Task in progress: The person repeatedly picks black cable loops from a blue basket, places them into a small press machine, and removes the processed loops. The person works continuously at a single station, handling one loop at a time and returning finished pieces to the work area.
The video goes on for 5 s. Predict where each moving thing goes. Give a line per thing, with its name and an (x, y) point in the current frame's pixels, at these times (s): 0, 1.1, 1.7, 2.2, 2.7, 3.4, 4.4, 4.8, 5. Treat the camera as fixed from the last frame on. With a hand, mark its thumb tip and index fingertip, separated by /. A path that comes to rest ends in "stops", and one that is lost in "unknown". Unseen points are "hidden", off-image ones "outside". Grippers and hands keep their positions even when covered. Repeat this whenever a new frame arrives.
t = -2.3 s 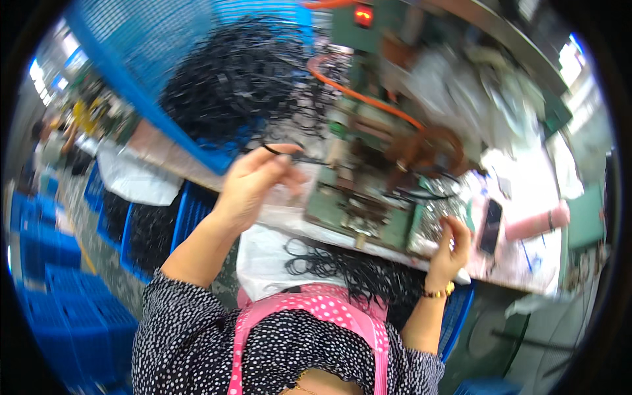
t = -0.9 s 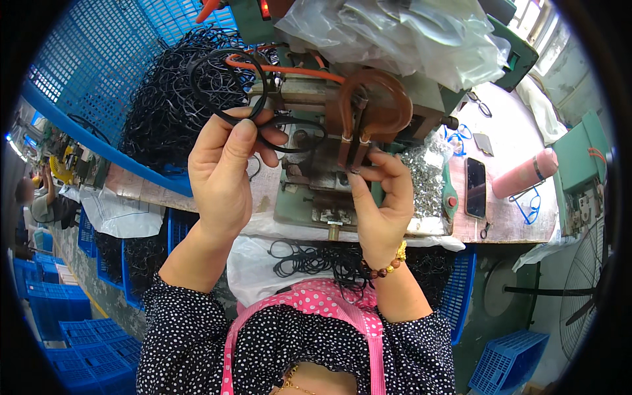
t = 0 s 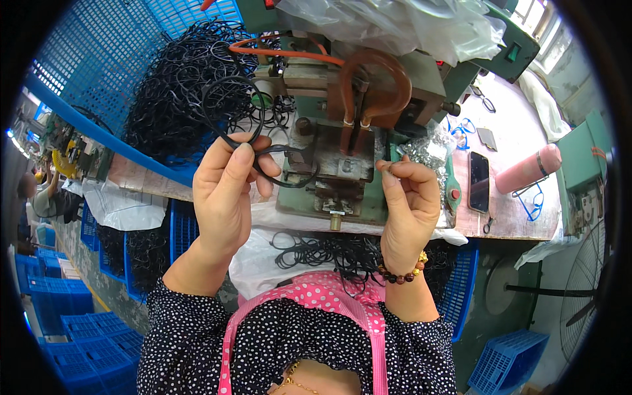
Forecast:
black eyeglass frame: (257, 141) (369, 154) (382, 165) (403, 159) (403, 159) (403, 159) hidden hidden hidden
black eyeglass frame: hidden hidden hidden hidden (224, 127) (277, 130) (363, 153) (377, 158) (394, 154)
left hand: (238, 152)/(255, 138) (342, 174)/(342, 160) (351, 177)/(348, 161) (240, 151)/(246, 137) (213, 111)/(222, 115) (249, 133)/(269, 126) (347, 170)/(343, 159) (355, 176)/(349, 157) (342, 172)/(340, 153)
right hand: (384, 179)/(392, 170) (425, 173)/(437, 152) (416, 197)/(422, 191) (428, 185)/(428, 177) (425, 190)/(428, 180) (395, 172)/(400, 159) (462, 186)/(472, 174) (414, 193)/(417, 186) (417, 185)/(418, 180)

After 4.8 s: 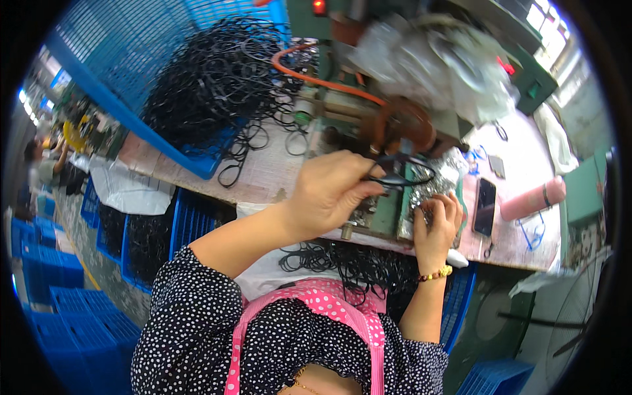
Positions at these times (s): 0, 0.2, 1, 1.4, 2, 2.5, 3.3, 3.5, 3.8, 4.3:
black eyeglass frame: (397, 175) (412, 173) (411, 178) (411, 178) hidden hidden hidden hidden hidden hidden
black eyeglass frame: hidden hidden (276, 173) (278, 150) (314, 140) (294, 107) (386, 165) (380, 174) (395, 172) (409, 178)
left hand: (380, 190)/(376, 172) (366, 185)/(367, 167) (271, 175)/(270, 174) (268, 154)/(276, 149) (300, 154)/(321, 139) (290, 119)/(305, 106) (368, 181)/(373, 172) (368, 185)/(374, 173) (367, 182)/(377, 173) (258, 172)/(253, 163)
right hand: (424, 212)/(428, 206) (428, 204)/(430, 199) (442, 206)/(441, 203) (437, 210)/(438, 205) (414, 191)/(417, 182) (372, 181)/(391, 159) (441, 197)/(454, 183) (461, 208)/(470, 199) (424, 213)/(429, 207) (434, 204)/(435, 201)

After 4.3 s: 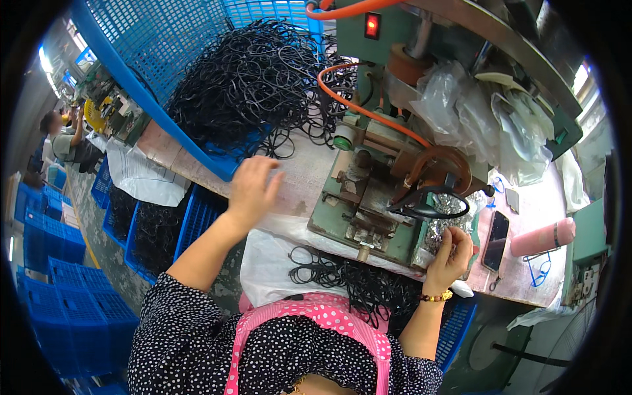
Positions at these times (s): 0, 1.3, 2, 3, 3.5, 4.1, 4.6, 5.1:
black eyeglass frame: (428, 205) (410, 220) hidden hidden hidden hidden hidden hidden
black eyeglass frame: hidden (306, 136) (331, 145) (418, 190) (426, 204) (435, 207) stops
black eyeglass frame: hidden hidden hidden (277, 165) (277, 165) (268, 166) (266, 153) (276, 151)
left hand: (280, 181)/(276, 171) (298, 155)/(320, 139) (315, 154)/(329, 135) (390, 203)/(397, 194) (399, 216)/(404, 200) (261, 165)/(261, 173) (251, 150)/(255, 156) (255, 147)/(259, 153)
right hand: (449, 233)/(449, 231) (442, 232)/(445, 221) (418, 220)/(420, 209) (451, 226)/(466, 208) (435, 241)/(442, 236) (452, 234)/(455, 231) (447, 236)/(453, 228) (437, 239)/(444, 235)

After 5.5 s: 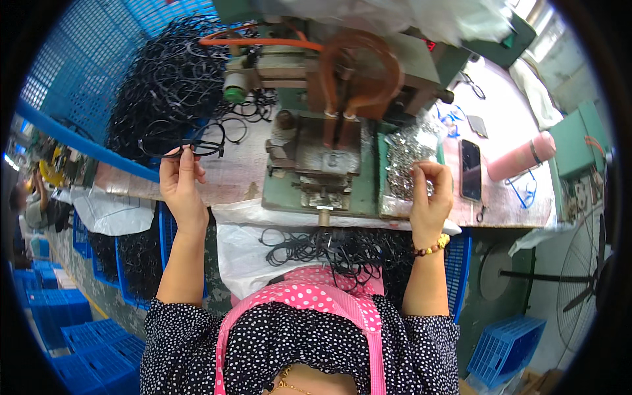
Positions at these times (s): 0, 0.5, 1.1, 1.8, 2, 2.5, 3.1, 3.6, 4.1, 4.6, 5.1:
black eyeglass frame: (178, 146) (209, 146) (198, 115) (349, 143) (353, 137) (367, 153) (373, 145) (373, 145) (373, 145) hidden hidden
black eyeglass frame: hidden hidden (234, 175) (234, 175) (234, 175) (234, 175) (249, 184) (249, 181) (245, 165) (217, 127) (233, 104)
left hand: (195, 152)/(198, 152) (200, 146)/(201, 143) (185, 131)/(198, 116) (320, 163)/(324, 151) (329, 160)/(330, 147) (336, 170)/(334, 153) (259, 175)/(246, 172) (257, 183)/(246, 173) (244, 177)/(238, 170) (194, 132)/(211, 116) (233, 124)/(242, 108)
right hand: (416, 171)/(420, 170) (398, 170)/(399, 160) (362, 162)/(364, 146) (387, 159)/(398, 131) (437, 171)/(449, 153) (402, 182)/(405, 179) (417, 172)/(419, 162) (418, 175)/(416, 170) (415, 176)/(411, 170) (380, 166)/(378, 159) (333, 157)/(358, 120)

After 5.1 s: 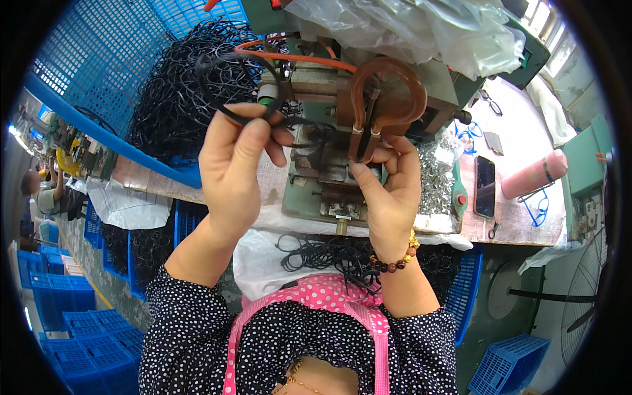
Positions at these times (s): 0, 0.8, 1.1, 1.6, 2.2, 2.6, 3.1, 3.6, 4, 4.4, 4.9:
black eyeglass frame: (267, 114) (375, 165) (392, 160) (395, 165) (395, 165) (395, 165) hidden hidden hidden hidden hidden
black eyeglass frame: hidden hidden hidden (254, 133) (265, 175) (243, 157) (261, 98) (373, 153) (364, 156) (397, 163) (402, 162)
left hand: (265, 132)/(273, 118) (356, 184)/(354, 169) (347, 177)/(350, 164) (242, 122)/(245, 125) (262, 157)/(262, 164) (224, 140)/(239, 147) (241, 108)/(259, 97) (348, 170)/(350, 159) (350, 176)/(349, 164) (367, 185)/(357, 167) (253, 166)/(248, 154)
right hand: (355, 169)/(380, 134) (440, 195)/(444, 185) (420, 188)/(423, 185) (430, 191)/(433, 186) (428, 194)/(426, 189) (427, 190)/(427, 186) (359, 171)/(380, 140) (417, 178)/(429, 157) (477, 205)/(491, 194) (422, 199)/(427, 194) (432, 189)/(432, 180)

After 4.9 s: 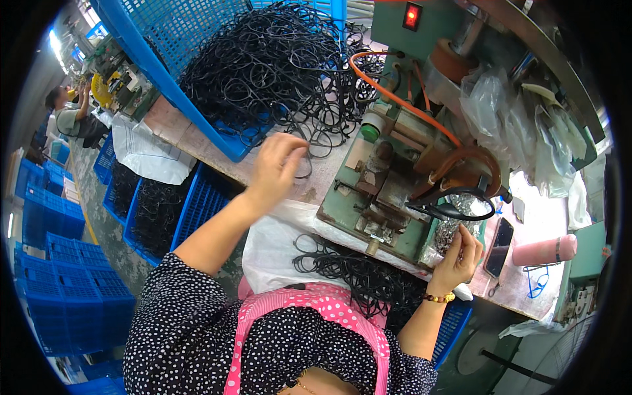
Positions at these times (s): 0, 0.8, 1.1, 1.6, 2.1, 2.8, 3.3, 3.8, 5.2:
black eyeglass frame: (299, 161) (252, 178) (282, 149) (341, 103) (348, 111) (410, 196) (441, 201) (444, 209) hidden
black eyeglass frame: hidden hidden hidden hidden hidden (303, 155) (303, 155) (306, 155) (361, 119)
left hand: (304, 160)/(303, 147) (247, 174)/(249, 178) (273, 156)/(280, 154) (350, 115)/(362, 106) (362, 126)/(372, 116) (410, 209)/(415, 198) (412, 212)/(418, 196) (306, 138)/(308, 132) (347, 128)/(358, 114)
right hand: (458, 236)/(461, 228) (460, 239)/(462, 232) (460, 241)/(461, 238) (417, 205)/(446, 185) (410, 198)/(439, 175) (485, 247)/(497, 239) (450, 233)/(453, 231) (458, 237)/(460, 232) (436, 216)/(439, 210)

